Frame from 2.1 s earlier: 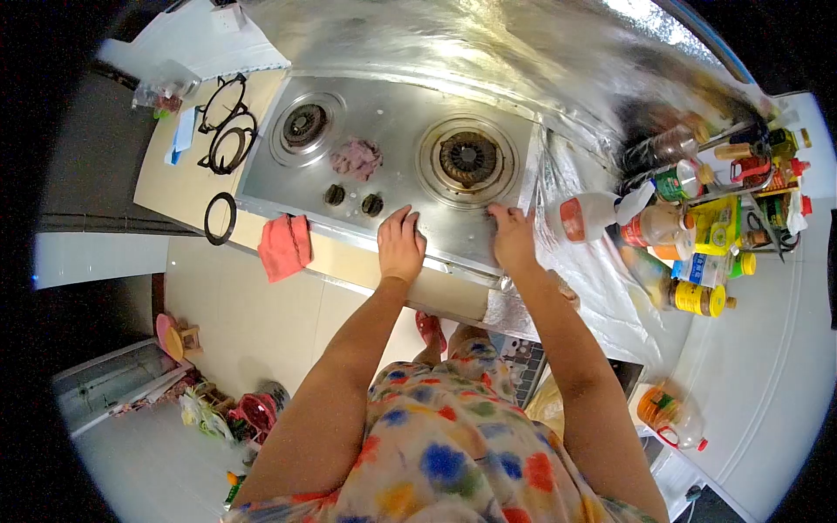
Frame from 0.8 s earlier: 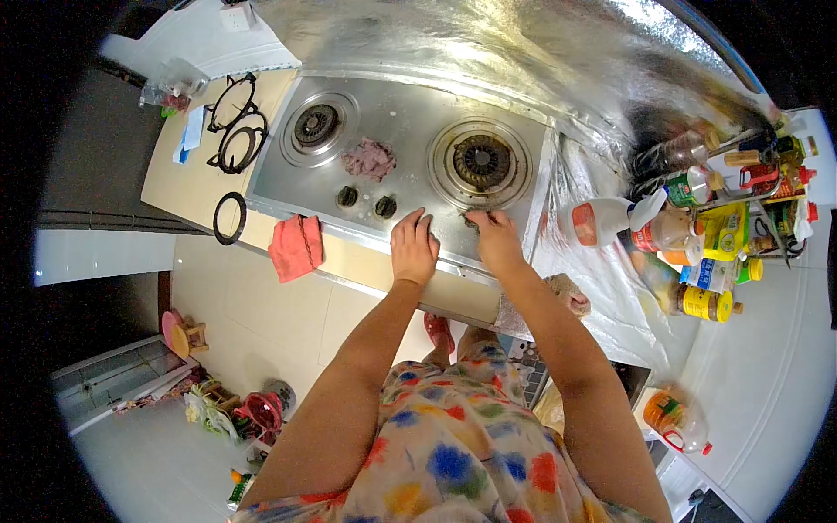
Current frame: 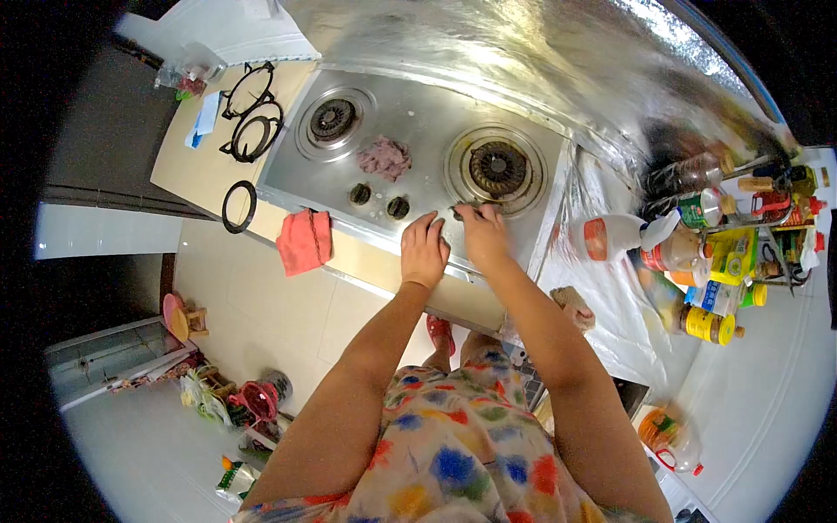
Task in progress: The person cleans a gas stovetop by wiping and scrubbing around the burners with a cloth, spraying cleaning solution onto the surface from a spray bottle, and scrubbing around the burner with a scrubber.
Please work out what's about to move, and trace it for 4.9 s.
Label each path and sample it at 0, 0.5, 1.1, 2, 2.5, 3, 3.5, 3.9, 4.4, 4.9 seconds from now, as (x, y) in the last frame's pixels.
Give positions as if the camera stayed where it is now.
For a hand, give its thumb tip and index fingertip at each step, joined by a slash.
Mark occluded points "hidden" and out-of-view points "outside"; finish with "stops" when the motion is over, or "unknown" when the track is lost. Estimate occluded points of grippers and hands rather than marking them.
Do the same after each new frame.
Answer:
steel wool scrubber: (464, 212) (456, 205) (535, 217) (481, 209) (485, 208) (531, 203) (537, 188) (543, 203) (530, 191) (530, 194)
right hand: (471, 226)/(463, 211) (457, 221)/(453, 206) (540, 234)/(534, 214) (483, 217)/(483, 214) (487, 217)/(487, 210) (529, 209)/(529, 200) (539, 196)/(539, 180) (540, 213)/(548, 192) (540, 195)/(536, 178) (536, 199)/(531, 187)

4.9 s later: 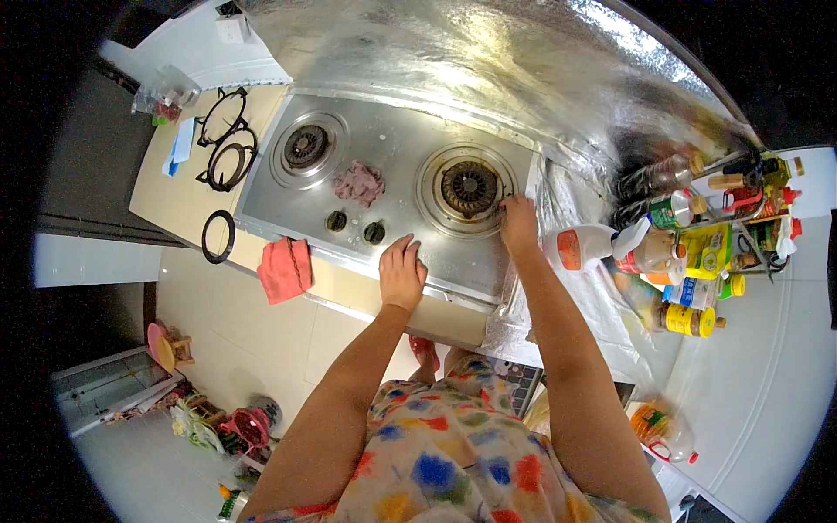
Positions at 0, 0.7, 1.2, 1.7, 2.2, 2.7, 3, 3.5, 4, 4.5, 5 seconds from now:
steel wool scrubber: (502, 211) (505, 209) (503, 213) (509, 192) (506, 202) (505, 196) (498, 167) (513, 174) (515, 174) (497, 175) (498, 165)
right hand: (508, 215)/(503, 203) (508, 211)/(507, 200) (506, 219)/(508, 207) (510, 202)/(510, 192) (504, 213)/(504, 201) (503, 210)/(505, 200) (505, 180)/(501, 169) (520, 184)/(516, 172) (520, 178)/(517, 167) (502, 181)/(497, 167) (504, 173)/(501, 169)

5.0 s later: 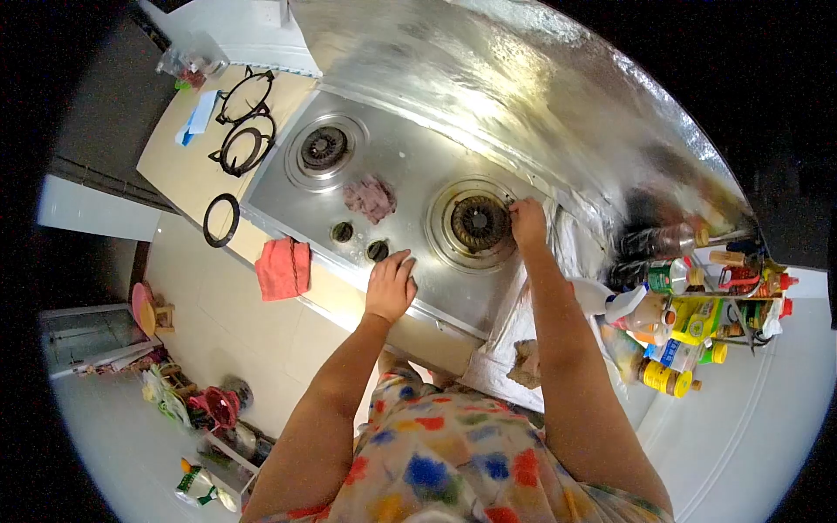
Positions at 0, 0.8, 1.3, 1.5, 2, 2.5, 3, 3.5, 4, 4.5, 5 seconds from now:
steel wool scrubber: (510, 204) (499, 189) (483, 182) (459, 180) (481, 181) (433, 195) (432, 200) (446, 192) (461, 185) (477, 179) (478, 187)
right hand: (515, 212)/(512, 209) (504, 189)/(505, 187) (492, 182)/(488, 178) (466, 179)/(464, 177) (489, 181)/(487, 176) (444, 194)/(441, 192) (440, 197)/(437, 197) (440, 201)/(439, 202) (452, 185)/(451, 183) (481, 178)/(484, 178) (476, 195)/(482, 187)

